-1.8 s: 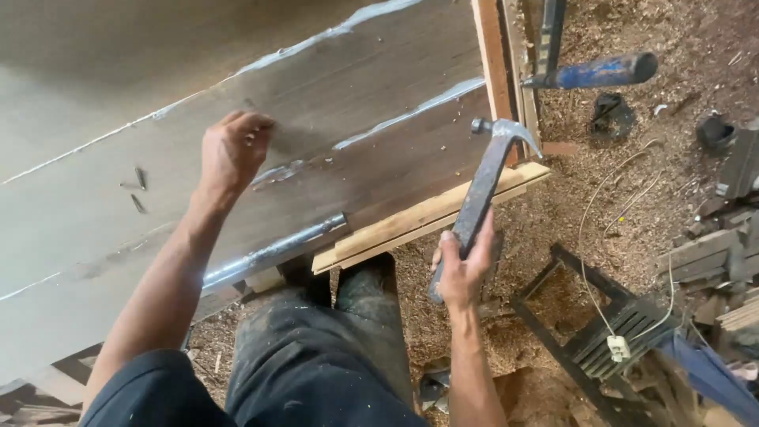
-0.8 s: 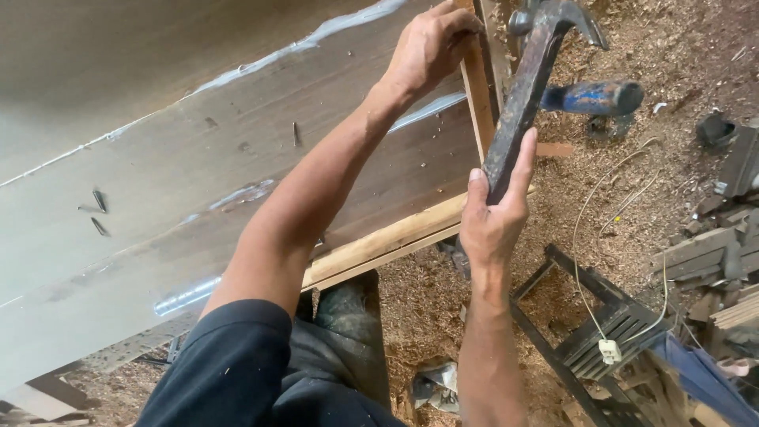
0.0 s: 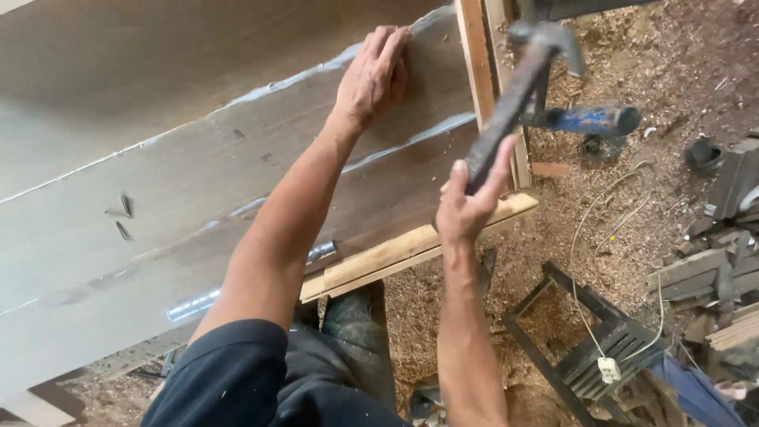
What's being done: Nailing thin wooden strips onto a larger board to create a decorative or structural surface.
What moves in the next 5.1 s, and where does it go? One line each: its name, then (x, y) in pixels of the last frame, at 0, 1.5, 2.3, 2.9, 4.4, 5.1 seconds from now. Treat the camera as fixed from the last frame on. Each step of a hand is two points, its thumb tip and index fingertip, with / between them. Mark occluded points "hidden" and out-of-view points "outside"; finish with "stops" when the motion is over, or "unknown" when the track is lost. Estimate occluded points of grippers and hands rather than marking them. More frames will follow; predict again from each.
claw hammer: (504, 116) (490, 134) (436, 284) (555, 288) (539, 212) (547, 213)
steel nail: hidden hidden (307, 138) (436, 192) hidden hidden
left hand: (394, 53)/(409, 28) (393, 63)/(407, 24) (308, 145)/(303, 143) (434, 192)/(434, 177) (428, 154)/(432, 124) (426, 158)/(431, 126)
right hand: (464, 161)/(514, 139) (444, 171)/(487, 153) (402, 322)/(447, 292) (523, 313)/(562, 297) (531, 250)/(549, 233) (539, 253)/(555, 233)

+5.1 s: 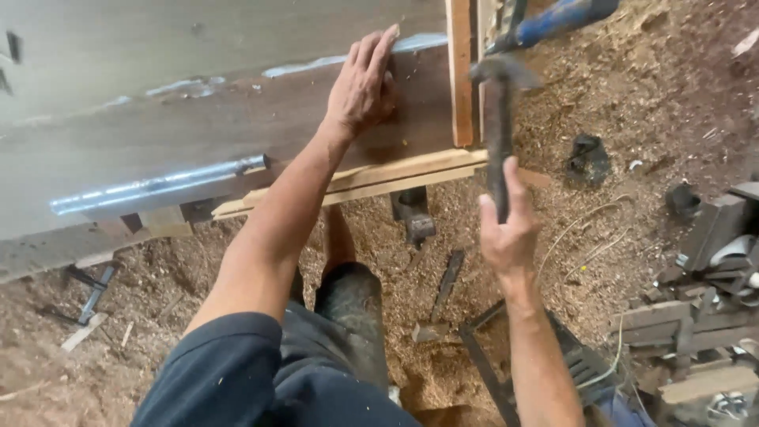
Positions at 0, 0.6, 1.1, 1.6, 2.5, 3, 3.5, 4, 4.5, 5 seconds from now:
claw hammer: (499, 136) (501, 148) (454, 210) (193, 239) (174, 236) (187, 245) (150, 107) (100, 61) stops
small bunch of nails: (12, 49) hidden hidden hidden (12, 73) (8, 57) hidden hidden hidden hidden
left hand: (380, 75)/(388, 26) (380, 74)/(388, 26) (274, 87)/(256, 59) (16, 72)/(12, 49) outside outside outside/(7, 86) (0, 118)/outside outside outside
right hand: (486, 196)/(506, 166) (488, 201)/(506, 172) (423, 258)/(467, 221) (148, 303)/(189, 242) (119, 286)/(168, 229) (135, 290)/(179, 234) (108, 172)/(130, 101) (1, 77)/outside outside outside

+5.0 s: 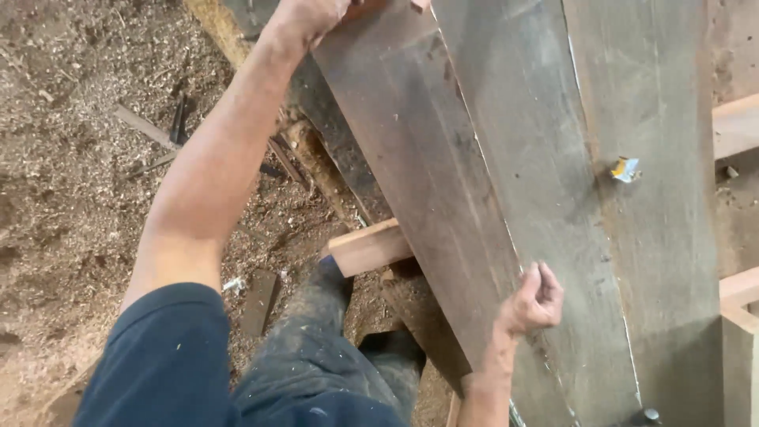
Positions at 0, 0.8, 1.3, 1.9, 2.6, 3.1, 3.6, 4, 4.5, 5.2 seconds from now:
shiny metal pipe: (516, 414) (516, 414) (516, 414) (516, 414) (516, 414) (516, 414) (518, 419) outside outside outside
small bunch of nails: hidden (433, 212) (421, 173) (434, 187) hidden hidden hidden hidden hidden hidden
steel nail: hidden (507, 329) (458, 208) (438, 235) hidden hidden hidden hidden hidden hidden
left hand: (452, 103)/(448, 94) (441, 202)/(438, 197) (438, 185)/(440, 178) (439, 199)/(435, 195) unknown
right hand: (540, 269)/(546, 267) (504, 333)/(499, 343) (481, 263)/(494, 260) (445, 219)/(458, 209) (357, 129)/(352, 119) (410, 395)/(411, 389) outside outside outside outside

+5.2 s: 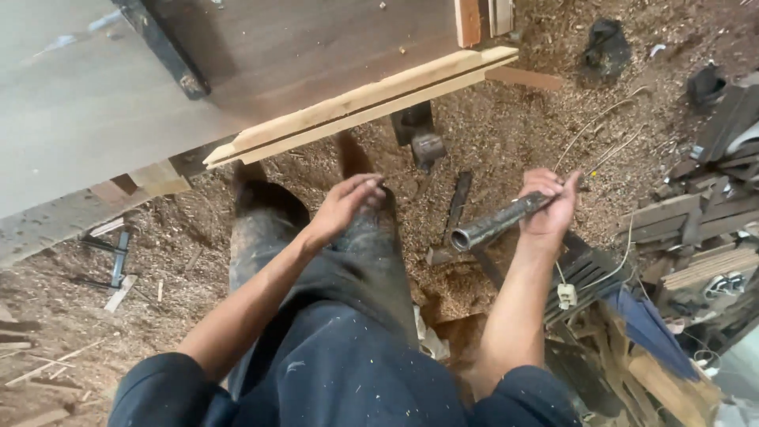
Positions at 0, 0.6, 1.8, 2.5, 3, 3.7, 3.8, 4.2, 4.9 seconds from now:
shiny metal pipe: (516, 211) (581, 237) (540, 244) (436, 161) (428, 178) (420, 201) (416, 194) (433, 222) (480, 242)
left hand: (377, 184)/(383, 182) (398, 133)/(402, 134) (392, 169)/(390, 159) (443, 174)/(448, 152) (440, 167)/(445, 150) (370, 171)/(364, 160) (372, 161)/(366, 152) (376, 146)/(372, 136) (404, 146)/(411, 141)
right hand: (581, 174)/(562, 185) (641, 218)/(604, 235) (553, 200)/(540, 220) (434, 135)/(426, 137) (418, 164)/(406, 164) (423, 165)/(418, 168) (422, 153)/(415, 157) (462, 190)/(444, 193) (529, 265)/(508, 251)

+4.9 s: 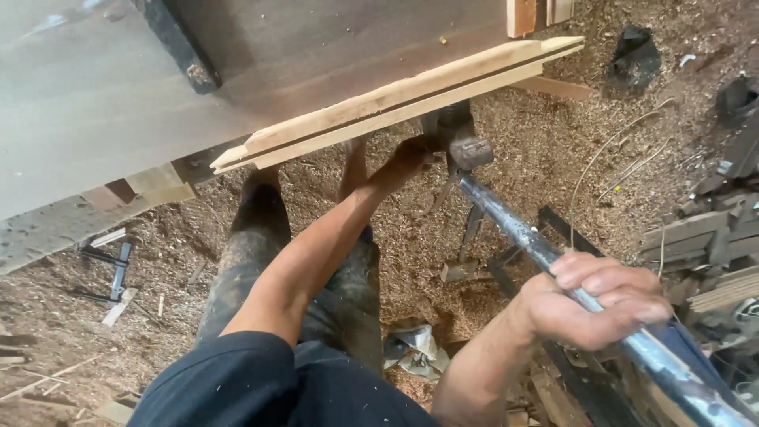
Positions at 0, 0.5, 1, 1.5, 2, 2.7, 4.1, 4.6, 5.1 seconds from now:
shiny metal pipe: (569, 279) (461, 298) (418, 295) (358, 271) (341, 214) (320, 185) (641, 169) (601, 127) (620, 140)
clamp screw with sliding handle: (471, 152) (475, 157) (439, 165) (444, 151) (472, 156) (480, 167) (454, 160) (456, 158) (465, 158)
left hand: (440, 157)/(448, 152) (447, 162)/(454, 169) (208, 127)/(178, 99) (127, 77)/(53, 25) (117, 80)/(28, 18) (105, 77)/(19, 16) (467, 166)/(443, 134) (470, 163)/(450, 150) (379, 130)/(386, 46)
right hand: (658, 317)/(610, 292) (401, 376)/(426, 362) (354, 425)/(393, 403) (282, 349)/(306, 340) (258, 253)/(267, 249) (183, 203)/(192, 198) outside (750, 56)/(736, 76) outside

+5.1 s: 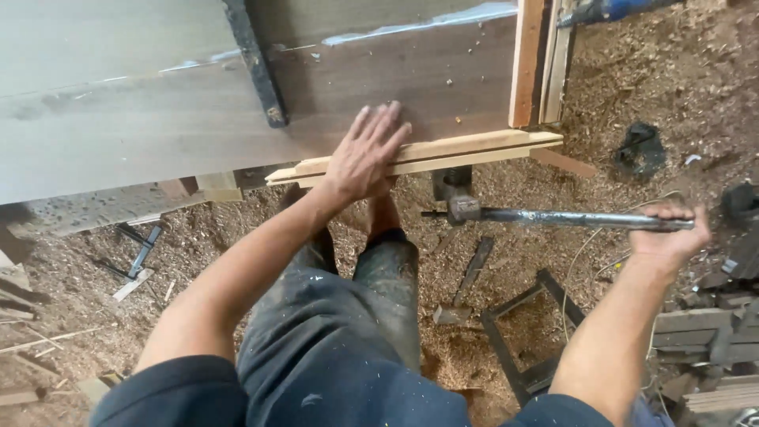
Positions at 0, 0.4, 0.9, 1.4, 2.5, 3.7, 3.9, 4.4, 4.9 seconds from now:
claw hammer: (250, 53) (250, 53) (250, 53) (250, 53) (277, 55) (352, 16) outside (425, 58) (386, 112)
shiny metal pipe: (586, 219) (587, 234) (528, 307) (614, 395) hidden hidden hidden hidden hidden
clamp screw with sliding handle: (464, 209) (474, 208) (451, 206) (448, 210) (448, 210) hidden hidden hidden hidden
left hand: (393, 177)/(408, 120) (390, 161)/(403, 141) (382, 159)/(395, 142) (386, 171)/(402, 142) outside outside outside outside outside
right hand: (702, 209)/(692, 218) (713, 243)/(699, 250) (641, 415)/(614, 395) outside (227, 92)/(249, 74) (302, 6)/(319, 21) outside (364, 34)/(392, 28) (359, 75)/(368, 83)

